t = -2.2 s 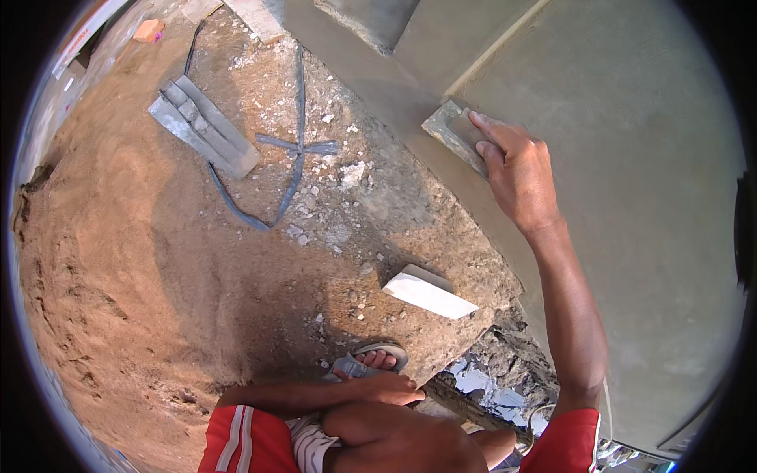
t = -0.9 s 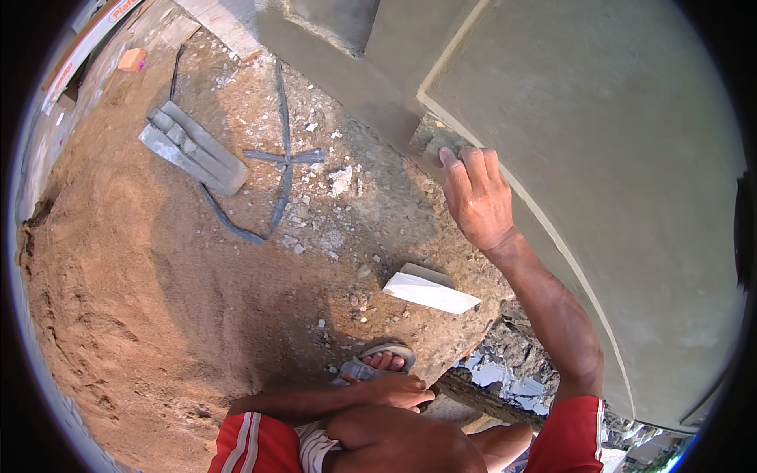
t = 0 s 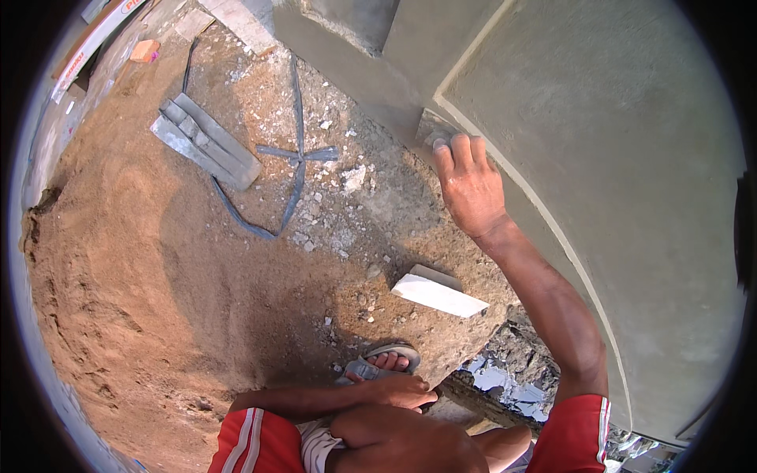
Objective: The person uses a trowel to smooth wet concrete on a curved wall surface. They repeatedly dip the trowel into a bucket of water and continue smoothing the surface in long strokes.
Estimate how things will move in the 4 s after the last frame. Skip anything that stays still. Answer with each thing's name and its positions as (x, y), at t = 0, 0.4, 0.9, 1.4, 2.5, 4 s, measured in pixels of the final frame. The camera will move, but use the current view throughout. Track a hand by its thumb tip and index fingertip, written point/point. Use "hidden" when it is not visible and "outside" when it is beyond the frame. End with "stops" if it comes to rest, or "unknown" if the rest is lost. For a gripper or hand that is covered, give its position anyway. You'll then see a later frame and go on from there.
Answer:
small cement-stained trowel with wooden handle: (442, 137) (469, 145) (493, 171) (594, 317) (477, 202) (442, 130)
left hand: (413, 414)/(428, 402) (411, 395)/(421, 383) (410, 414)/(425, 400) stops
right hand: (448, 175)/(441, 151) (493, 168)/(484, 130) (516, 186)/(502, 155) (602, 333)/(610, 308) (483, 230)/(479, 205) (444, 172)/(440, 149)

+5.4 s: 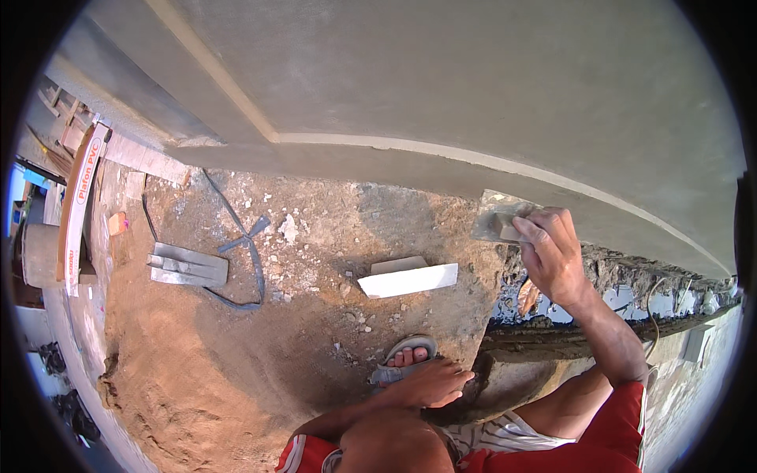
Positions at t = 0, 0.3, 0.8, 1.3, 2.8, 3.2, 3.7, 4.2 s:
small cement-stained trowel with wooden handle: (509, 220) (397, 170) (441, 182) (472, 198) (527, 226) (499, 207) (487, 190) (468, 191)
right hand: (527, 241)/(518, 218) (416, 201)/(397, 179) (456, 210)/(442, 188) (484, 226)/(475, 205) (534, 246)/(533, 230) (503, 230)/(495, 211) (494, 217)/(488, 196) (473, 216)/(463, 196)

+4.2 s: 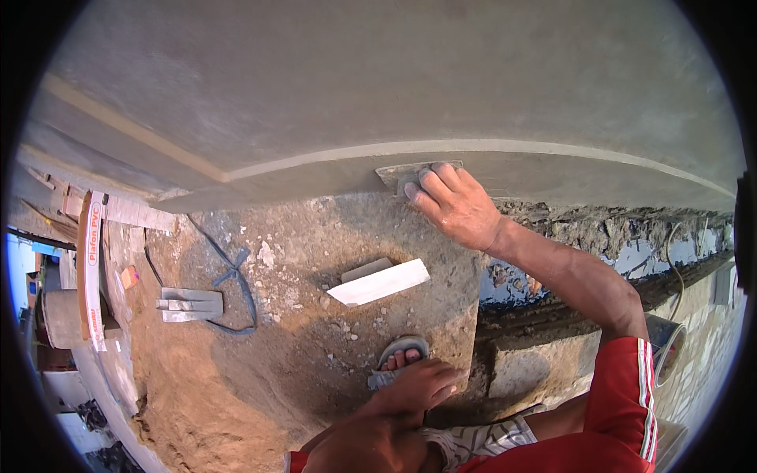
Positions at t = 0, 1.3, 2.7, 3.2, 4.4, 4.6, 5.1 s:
small cement-stained trowel with wooden handle: (416, 181) (642, 177) (547, 222) (545, 162) (568, 167) (622, 169) (647, 204)
left hand: (451, 389)/(464, 372) (447, 389)/(458, 373) (443, 376)/(451, 367) (447, 377)/(454, 367) (442, 376)/(448, 367) (434, 376)/(440, 366) (433, 369)/(436, 362)
right hand: (429, 205)/(410, 187) (653, 183)/(645, 161) (558, 239)/(558, 222) (552, 181)/(550, 165) (585, 167)/(572, 146) (638, 174)/(627, 153) (646, 219)/(652, 207)

